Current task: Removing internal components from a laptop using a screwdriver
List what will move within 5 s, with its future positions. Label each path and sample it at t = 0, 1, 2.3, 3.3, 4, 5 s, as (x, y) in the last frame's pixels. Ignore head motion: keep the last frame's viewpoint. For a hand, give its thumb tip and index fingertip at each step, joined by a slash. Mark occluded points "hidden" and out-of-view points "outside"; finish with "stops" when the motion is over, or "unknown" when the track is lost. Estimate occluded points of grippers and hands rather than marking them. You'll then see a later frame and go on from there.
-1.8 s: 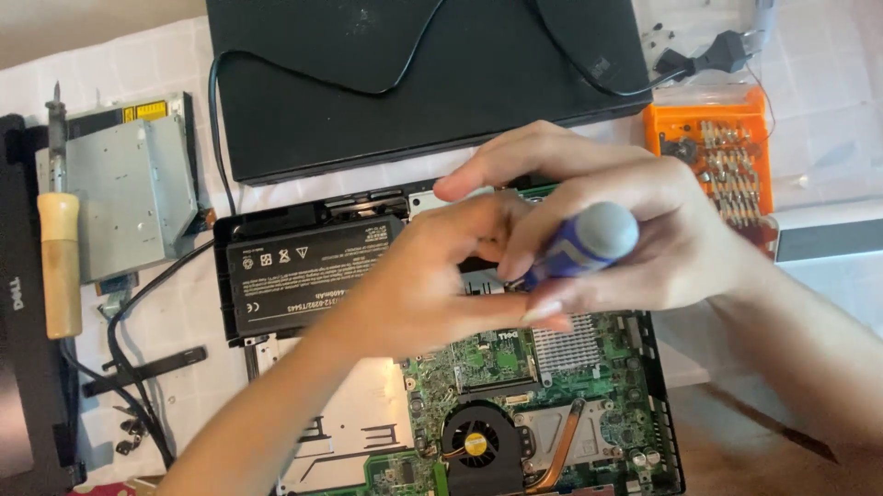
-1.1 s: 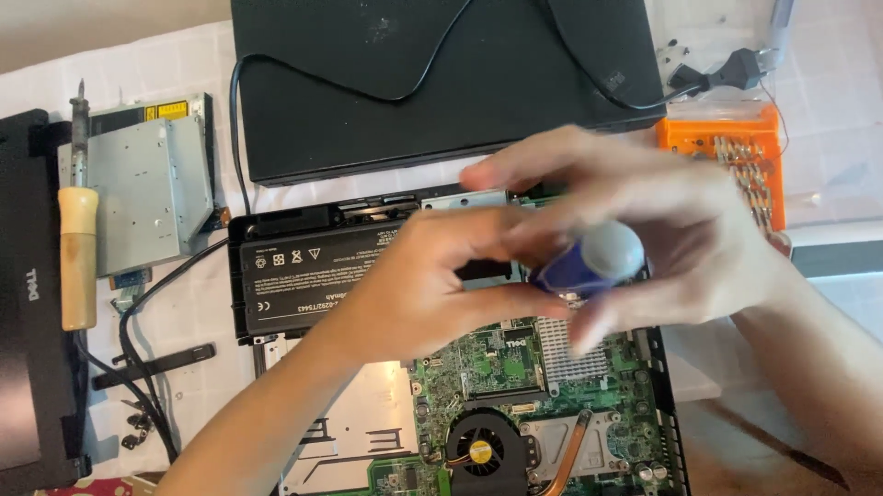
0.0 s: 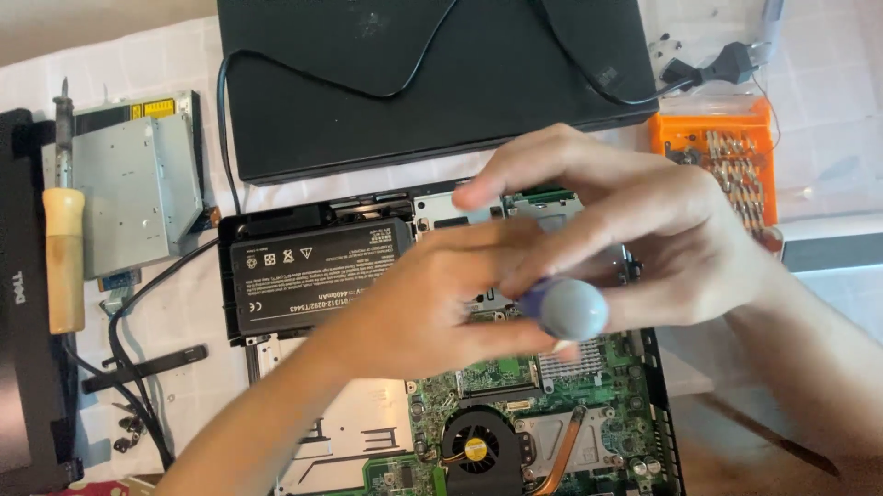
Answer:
blue and grey screwdriver: (552, 302) (572, 281) (549, 253) (406, 216) (409, 209) (438, 262)
left hand: (558, 348)/(567, 297) (538, 318)/(562, 304) (536, 301)/(563, 252) (404, 258)/(440, 232) (411, 252)/(418, 233) (445, 306)/(448, 278)
right hand: (569, 325)/(515, 285) (554, 338)/(482, 285) (583, 265)/(494, 232) (539, 298)/(481, 236) (547, 289)/(490, 246) (482, 383)/(503, 194)

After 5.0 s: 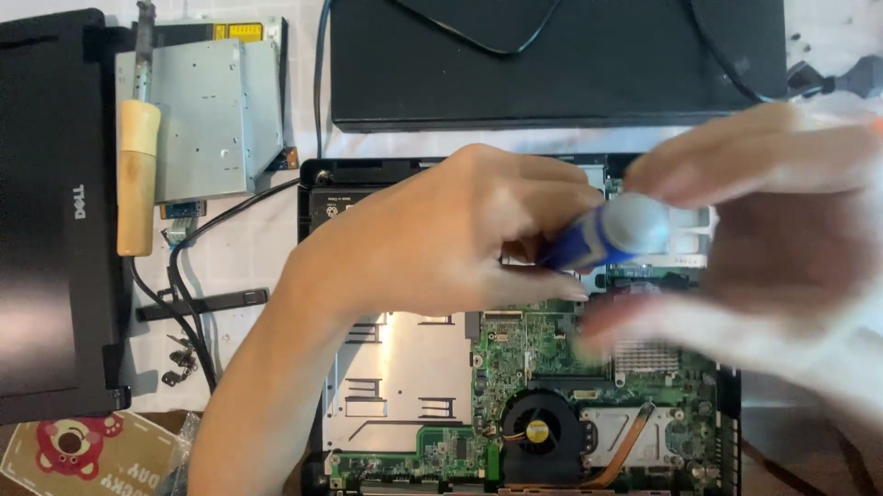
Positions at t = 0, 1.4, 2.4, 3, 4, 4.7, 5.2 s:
blue and grey screwdriver: (586, 241) (607, 318) (631, 271) (633, 271) (635, 257) (616, 240) (621, 246)
left hand: (591, 288)/(594, 259) (568, 341)/(591, 324) (641, 339)/(629, 250) (596, 314)/(599, 282) (601, 297)/(624, 262) (595, 294)/(597, 265) (596, 290)/(595, 265)
right hand: (606, 372)/(690, 178) (651, 337)/(566, 315) (580, 327)/(565, 256) (603, 305)/(570, 204) (609, 305)/(572, 220) (603, 322)/(603, 203) (616, 296)/(597, 213)

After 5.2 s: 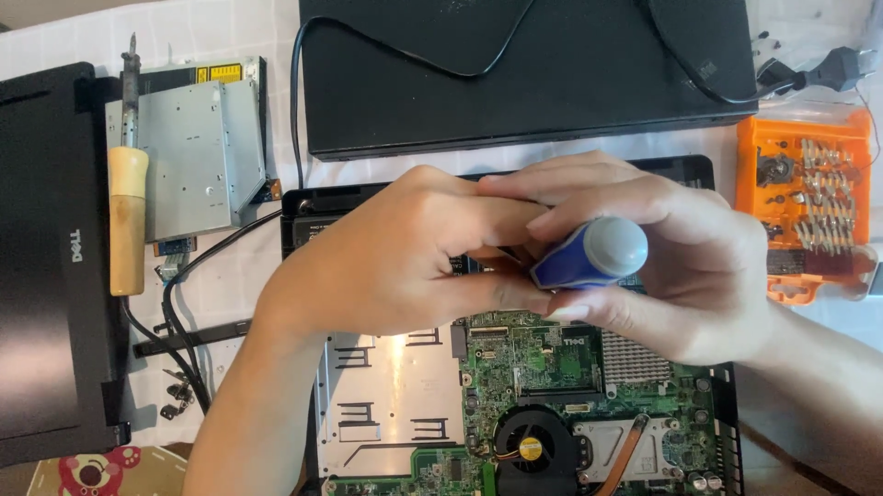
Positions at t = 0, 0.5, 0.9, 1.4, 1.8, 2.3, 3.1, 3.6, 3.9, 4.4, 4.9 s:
blue and grey screwdriver: (573, 262) (562, 275) (573, 275) (603, 244) (563, 312) (588, 309) (563, 304) (560, 285) (593, 316) (573, 285) (565, 270)
left hand: (552, 307)/(553, 281) (535, 311)/(513, 300) (566, 336)/(570, 261) (555, 326)/(609, 263) (549, 354)/(538, 341) (614, 345)/(633, 266) (526, 346)/(569, 306) (586, 371)/(564, 303) (581, 351)/(612, 298) (598, 364)/(587, 232) (597, 365)/(590, 250)
right hand: (569, 313)/(545, 231) (589, 307)/(505, 259) (553, 374)/(510, 244) (559, 285)/(508, 164) (533, 342)/(487, 227) (553, 373)/(496, 266) (573, 349)/(488, 265) (545, 349)/(518, 271) (590, 403)/(556, 271) (592, 332)/(578, 252) (596, 299)/(594, 242)

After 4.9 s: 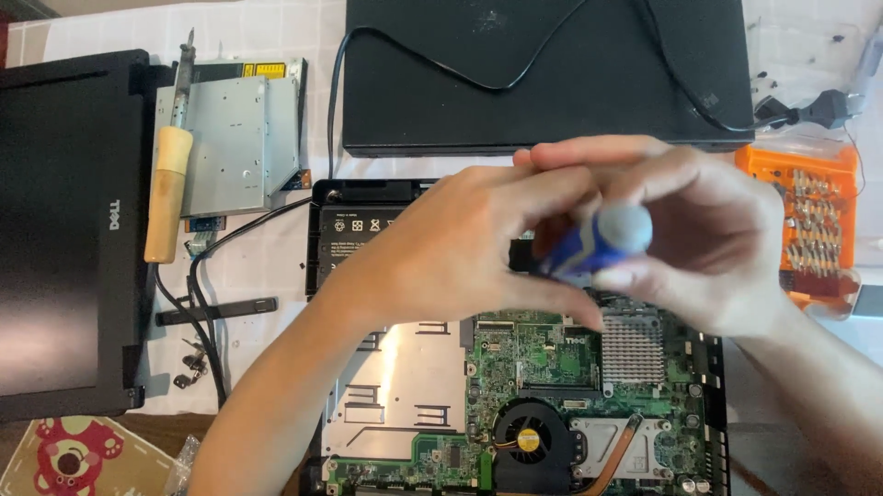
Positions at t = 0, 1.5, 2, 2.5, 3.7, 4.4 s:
blue and grey screwdriver: (579, 251) (436, 75) (383, 52) (395, 61) (425, 91) (412, 79)
left hand: (605, 332)/(601, 238) (511, 103)/(515, 97) (445, 19)/(445, 51) (464, 31)/(461, 60) (480, 62)/(483, 81) (472, 55)/(474, 73)
right hand: (606, 275)/(606, 227) (614, 214)/(581, 140) (532, 330)/(529, 169) (526, 317)/(527, 182) (533, 323)/(524, 208) (529, 318)/(528, 194)

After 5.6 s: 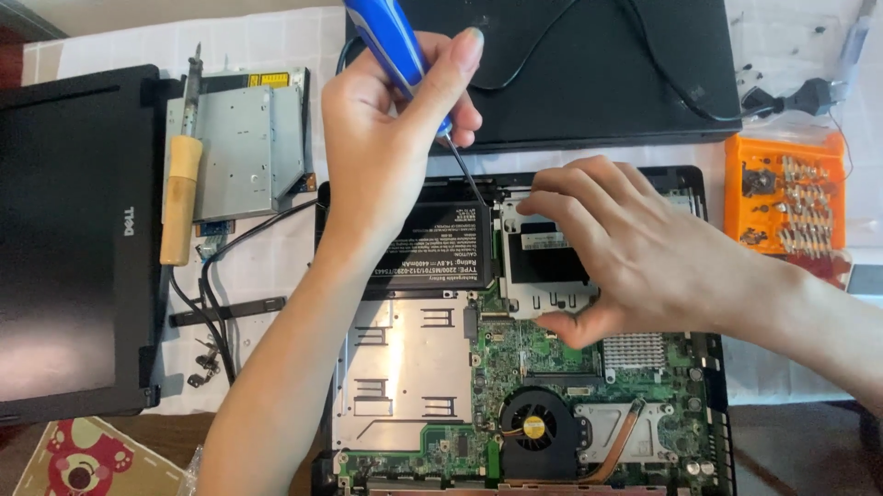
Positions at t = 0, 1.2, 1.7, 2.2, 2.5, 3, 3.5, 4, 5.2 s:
blue and grey screwdriver: (411, 76) (508, 207) (515, 222) (529, 225) (545, 237) (544, 278) (543, 253) (501, 239) (524, 279)
silver metal drive caddy with black panel: (548, 258) (552, 318) (585, 311) (596, 332) (585, 375) (595, 400) (645, 332) (618, 278) (579, 323)
left hand: (470, 52)/(472, 71) (534, 290)/(502, 253) (546, 330)/(504, 267) (553, 355)/(515, 275) (575, 330)/(557, 295) (511, 386)/(527, 310) (541, 363)/(533, 289) (524, 323)/(481, 277) (493, 374)/(487, 299)
right hand: (534, 329)/(529, 204) (602, 367)/(602, 216) (616, 324)/(615, 280) (651, 341)/(647, 316) (649, 420)/(636, 402) (678, 413)/(661, 400) (736, 331)/(734, 284) (656, 298)/(663, 260) (642, 312)/(620, 281)

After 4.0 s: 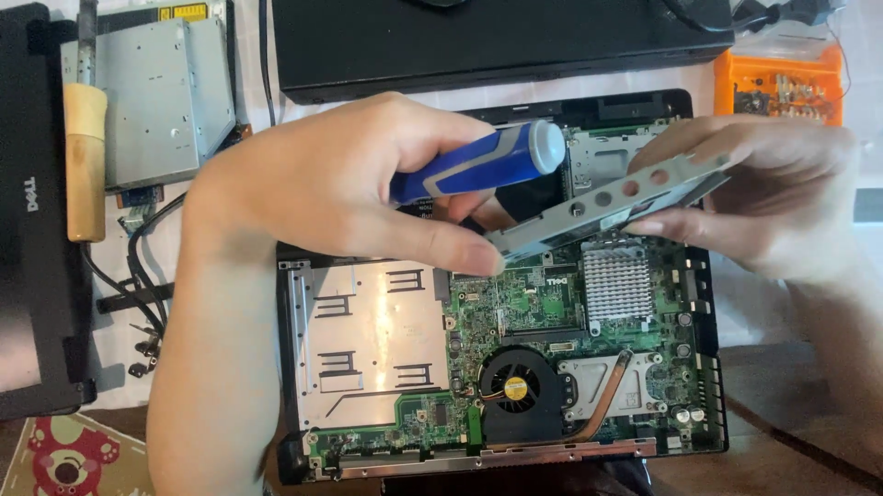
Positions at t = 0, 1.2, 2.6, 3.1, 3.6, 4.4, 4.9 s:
blue and grey screwdriver: (458, 171) (494, 224) (356, 256) (359, 324) (402, 328) (499, 334) (511, 346)
silver metal drive caddy with black panel: (600, 209) (557, 267) (676, 95) (697, 262) (685, 302) (670, 320) (670, 320)
left hand: (491, 270)/(438, 220) (465, 333)/(453, 250) (419, 267)/(395, 252) (378, 319)/(383, 297) (420, 321)/(417, 295) (459, 313)/(481, 322) (477, 312)/(482, 337)
right hand: (642, 236)/(650, 192) (627, 251)/(602, 218) (759, 104)/(715, 64) (714, 164)/(679, 217) (636, 279)/(623, 254) (578, 246)/(560, 240) (522, 255)/(523, 253)

